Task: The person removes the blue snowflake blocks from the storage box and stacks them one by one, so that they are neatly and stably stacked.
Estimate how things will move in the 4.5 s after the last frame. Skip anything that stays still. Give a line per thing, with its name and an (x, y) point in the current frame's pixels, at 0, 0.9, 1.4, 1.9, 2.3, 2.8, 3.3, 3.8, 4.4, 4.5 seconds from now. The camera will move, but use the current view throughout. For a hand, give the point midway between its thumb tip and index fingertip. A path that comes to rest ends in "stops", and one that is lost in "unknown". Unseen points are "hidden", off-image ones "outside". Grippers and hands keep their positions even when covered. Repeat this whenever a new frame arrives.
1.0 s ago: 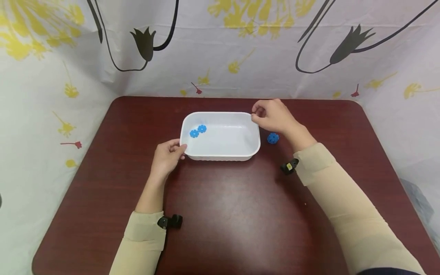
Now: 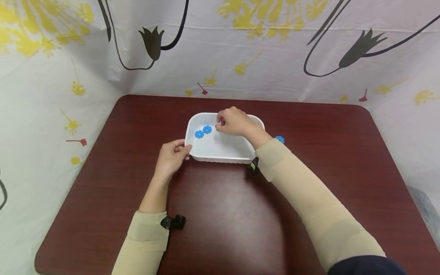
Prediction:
blue snowflake block: (208, 130) (209, 134) (221, 143) (222, 144) (222, 144) (222, 144) (222, 144) (224, 141) (236, 133) (239, 132)
right hand: (222, 125) (214, 136) (225, 142) (227, 144) (228, 145) (228, 145) (228, 145) (230, 144) (243, 135) (246, 134)

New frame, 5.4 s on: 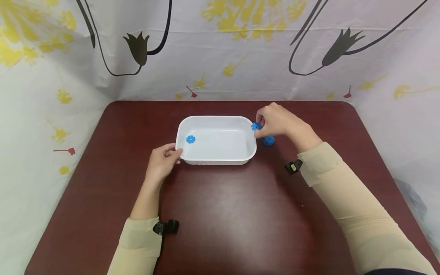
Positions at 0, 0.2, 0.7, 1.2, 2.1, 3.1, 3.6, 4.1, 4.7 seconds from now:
blue snowflake block: (256, 127) (262, 126) (271, 128) (270, 134) (269, 139) stops
right hand: (262, 129) (268, 129) (276, 131) (277, 136) (276, 140) (264, 120) (231, 122) (210, 130) (197, 137)

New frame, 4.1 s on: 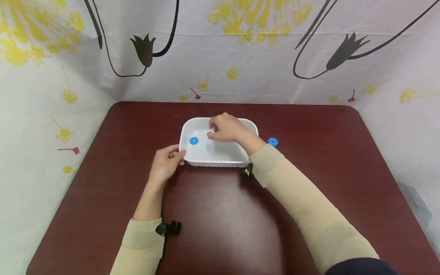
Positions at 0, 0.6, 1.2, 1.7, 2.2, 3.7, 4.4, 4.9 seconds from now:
blue snowflake block: (194, 141) (194, 141) (193, 140) (193, 142) (198, 141) (252, 128) (271, 128) (275, 137)
right hand: (213, 132) (201, 138) (198, 140) (199, 144) (204, 143) (256, 131) (277, 130) (280, 139)

